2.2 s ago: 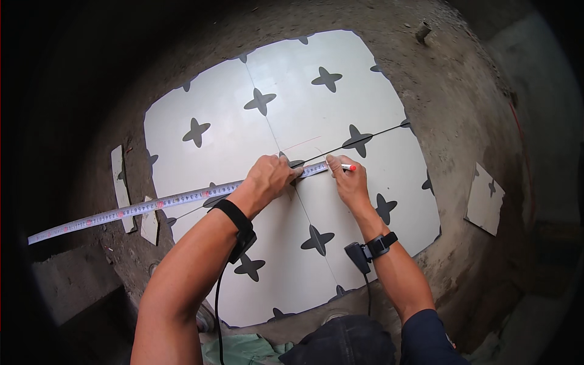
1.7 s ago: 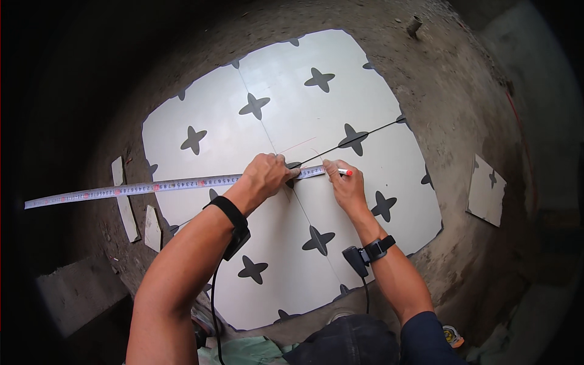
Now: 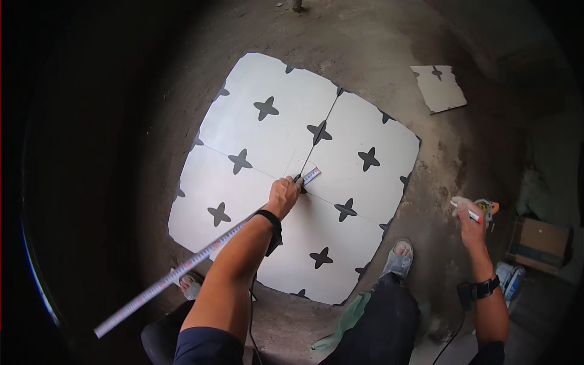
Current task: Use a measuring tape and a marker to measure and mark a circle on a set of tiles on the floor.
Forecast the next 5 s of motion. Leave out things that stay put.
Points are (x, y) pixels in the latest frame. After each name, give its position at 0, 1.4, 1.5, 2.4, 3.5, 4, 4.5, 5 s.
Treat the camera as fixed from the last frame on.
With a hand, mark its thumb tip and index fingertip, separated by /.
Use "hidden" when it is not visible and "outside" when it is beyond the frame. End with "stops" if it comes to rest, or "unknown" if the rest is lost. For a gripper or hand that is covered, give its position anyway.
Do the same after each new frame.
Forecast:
white measuring tape strip: (214, 246) (203, 201) stops
white marker with red end: (467, 212) (344, 191) (341, 189) (335, 180) (334, 172) stops
right hand: (456, 206)/(451, 204) (336, 179)/(335, 178) (332, 178)/(332, 176) (327, 168)/(327, 170) (328, 160)/(326, 170) stops

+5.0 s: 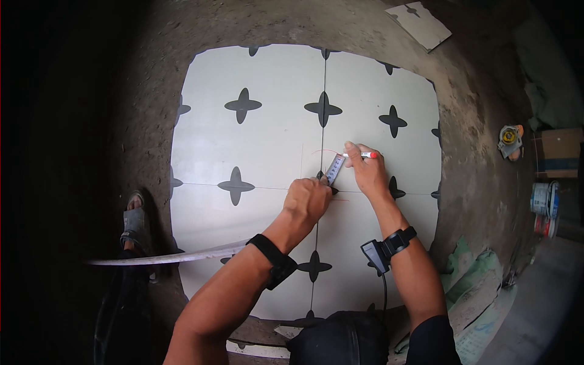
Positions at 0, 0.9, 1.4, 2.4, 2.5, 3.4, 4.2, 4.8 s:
white measuring tape strip: (214, 252) (216, 234) (210, 239) (209, 230) (210, 225) (214, 196) (207, 198) (204, 202)
white marker with red end: (361, 154) (366, 159) (365, 159) (365, 163) (366, 162) (366, 167) stops
left hand: (322, 188)/(321, 182) (320, 186)/(318, 184) (316, 185)/(316, 180) (315, 185)/(321, 177) (314, 184)/(320, 176) (309, 180)/(314, 176) stops
right hand: (348, 142)/(349, 157) (353, 146)/(351, 160) (352, 146)/(351, 161) (351, 149)/(351, 162) (353, 148)/(351, 163) (354, 154)/(353, 168) stops

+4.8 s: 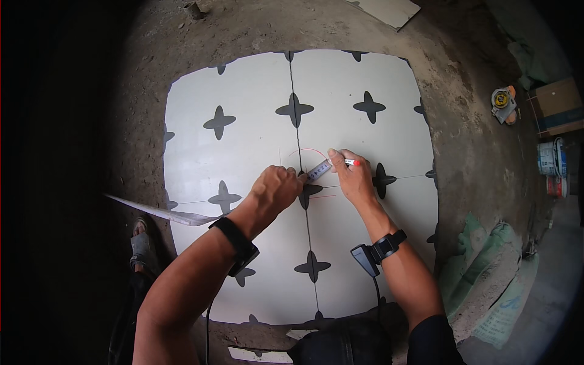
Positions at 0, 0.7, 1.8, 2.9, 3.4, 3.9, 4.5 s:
white measuring tape strip: (196, 219) (197, 207) (202, 154) (222, 115) (237, 101) (255, 90) (287, 84)
white marker with red end: (348, 162) (346, 162) (351, 174) (347, 186) (345, 190) (344, 192) (340, 200)
left hand: (290, 184)/(302, 173) (290, 183)/(303, 174) (288, 173)/(300, 176) (284, 170)/(295, 175) (285, 167)/(294, 173) (287, 166)/(292, 171) (290, 163)/(294, 166)
right hand: (330, 150)/(333, 164) (331, 151)/(334, 163) (334, 162)/(338, 175) (334, 173)/(339, 191) (331, 177)/(333, 194) (331, 178)/(335, 197) (329, 183)/(329, 199)

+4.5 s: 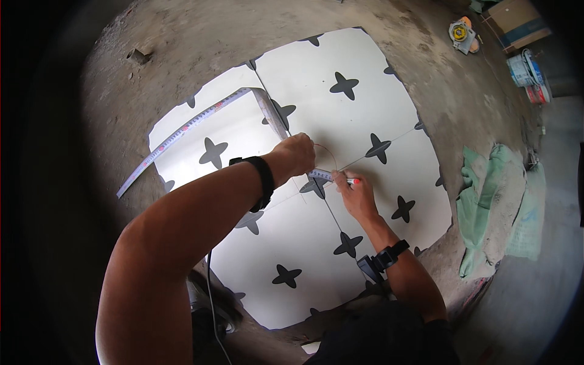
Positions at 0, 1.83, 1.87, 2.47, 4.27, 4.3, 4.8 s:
white measuring tape strip: (260, 94) (269, 93) (270, 94) (262, 109) (275, 55) (275, 55) (281, 54)
white marker with red end: (349, 181) (348, 336) (347, 337) (366, 332) (330, 220) stops
left hand: (292, 164)/(296, 165) (303, 167)/(311, 161) (301, 166)/(308, 163) (305, 167)/(308, 166) (295, 150)/(309, 166) (295, 149)/(309, 166) (301, 150)/(312, 167)
right hand: (335, 171)/(339, 183) (345, 325)/(344, 315) (346, 331)/(345, 319) (367, 317)/(367, 304) (334, 200)/(331, 199) stops

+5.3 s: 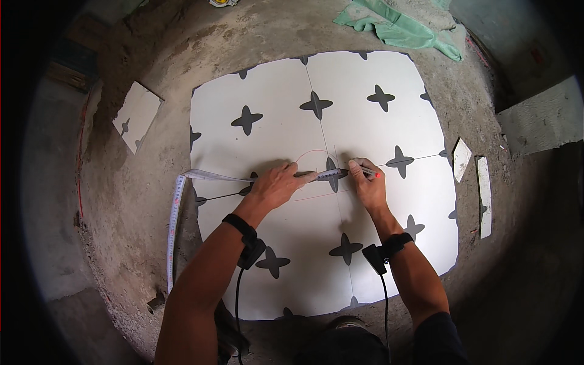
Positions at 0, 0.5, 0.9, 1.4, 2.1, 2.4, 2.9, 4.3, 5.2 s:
white measuring tape strip: (197, 174) (198, 176) (193, 179) (192, 197) (191, 197) (192, 198) (187, 227) (195, 256) (192, 250)
white marker with red end: (367, 171) (366, 171) (363, 168) (361, 167) (354, 169) (359, 169) (360, 167) (361, 164) (353, 158)
left hand: (296, 183)/(316, 174) (294, 182)/(315, 175) (292, 183)/(313, 174) (289, 190)/(313, 174) (292, 186)/(313, 173) (293, 189)/(313, 174) (294, 192)/(313, 175) (299, 195)/(313, 175) (300, 193)/(313, 175)
right hand: (350, 162)/(350, 165) (349, 163)/(349, 165) (346, 161)/(344, 166) (343, 161)/(341, 164) (333, 164)/(334, 167) (342, 161)/(341, 163) (342, 161)/(341, 163) (342, 158)/(340, 161) (335, 155)/(338, 160)

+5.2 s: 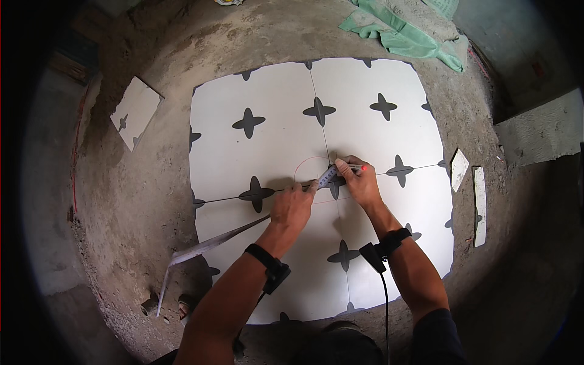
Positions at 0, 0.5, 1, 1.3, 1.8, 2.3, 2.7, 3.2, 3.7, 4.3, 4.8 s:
white measuring tape strip: (190, 253) (175, 209) (171, 164) (175, 142) (172, 119) (191, 99) (209, 98) (218, 105) (209, 93) (219, 102) (236, 96)
white marker with red end: (354, 166) (356, 168) (358, 172) (360, 175) (390, 192) (497, 166) (464, 224) hidden (374, 200) (327, 209) (322, 212)
left hand: (300, 199)/(314, 181) (298, 191)/(313, 181) (293, 183)/(314, 179) (293, 180)/(313, 180) (290, 176)/(308, 178) (294, 177)/(296, 174) (303, 184)/(308, 184) (304, 187)/(307, 189) (296, 184)/(313, 187) (289, 174)/(315, 182) (293, 174)/(315, 183)
right hand: (337, 162)/(339, 167) (339, 163)/(342, 171) (341, 168)/(344, 178) (343, 169)/(346, 176) (376, 181)/(372, 188) (484, 155)/(472, 174) (452, 203)/(436, 221) unknown

